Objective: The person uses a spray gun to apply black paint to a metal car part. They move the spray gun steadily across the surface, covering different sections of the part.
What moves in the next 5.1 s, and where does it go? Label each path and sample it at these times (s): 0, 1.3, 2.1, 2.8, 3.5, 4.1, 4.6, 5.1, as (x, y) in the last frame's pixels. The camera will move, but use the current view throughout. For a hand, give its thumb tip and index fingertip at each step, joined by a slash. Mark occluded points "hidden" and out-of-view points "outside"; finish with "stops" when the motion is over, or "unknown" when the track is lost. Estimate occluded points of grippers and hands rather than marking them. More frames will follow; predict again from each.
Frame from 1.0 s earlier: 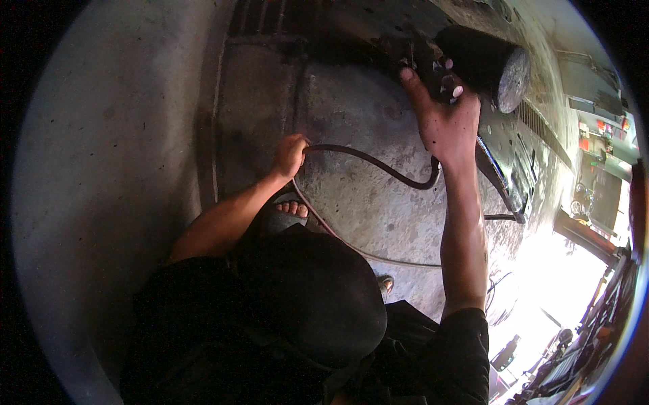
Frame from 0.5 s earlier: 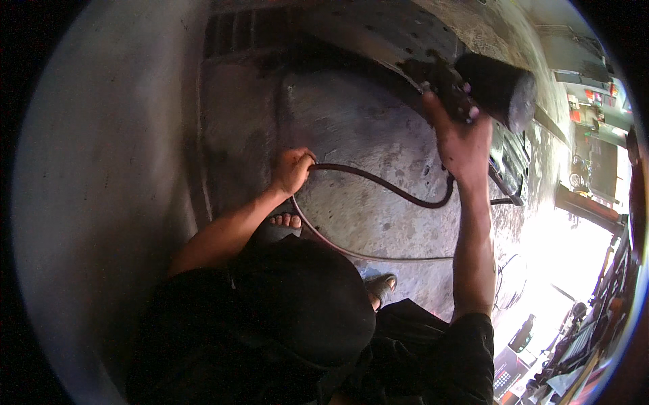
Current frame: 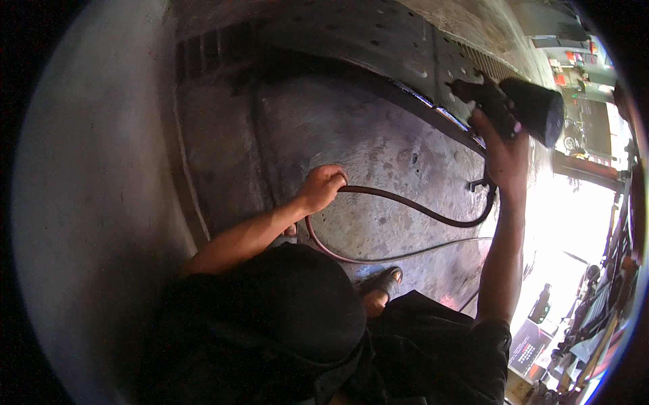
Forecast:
spray gun with black paint cup: (507, 106) (529, 237) (502, 279) (482, 310) (494, 298) (542, 269) (552, 247) (548, 243)
red air hose: (390, 196) (442, 249) (452, 271) (436, 291) (414, 263) (409, 239) (415, 250) (422, 253)
black perforated metal skid plate: (401, 56) (401, 56) (401, 56) (439, 76) (443, 104) (443, 104) (447, 100) (455, 101)
left hand: (341, 180)/(341, 187) (380, 188)/(382, 172) (470, 186)/(463, 157) (486, 189)/(489, 176) (516, 249)/(511, 242) (312, 69)/(308, 87) (325, 71)/(326, 94) (337, 17)/(328, 28)
right hand: (477, 111)/(483, 101) (514, 238)/(518, 232) (490, 278)/(497, 271) (473, 306)/(475, 306) (484, 294)/(484, 292) (526, 271)/(527, 264) (534, 250)/(535, 240) (528, 245)/(530, 236)

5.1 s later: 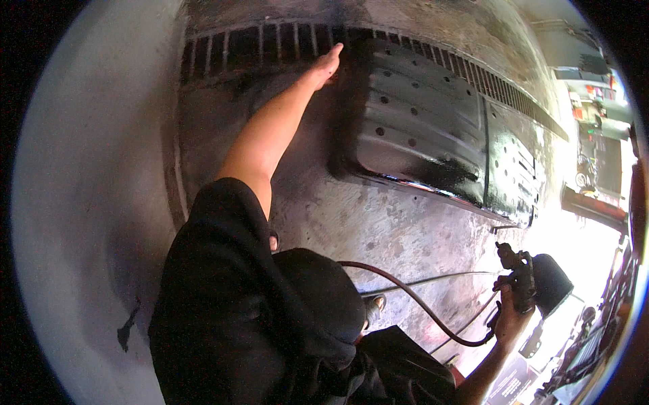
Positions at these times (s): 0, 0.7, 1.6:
spray gun with black paint cup: (529, 281) (511, 296) (479, 345)
red air hose: (393, 279) (419, 295) (429, 322)
black perforated metal skid plate: (456, 132) (455, 169) (483, 235)
left hand: (340, 44)/(334, 54) (372, 94)/(361, 110) (455, 227)/(435, 227)
right hand: (506, 283)/(511, 273) (490, 300)/(494, 293) (467, 339)/(471, 337)

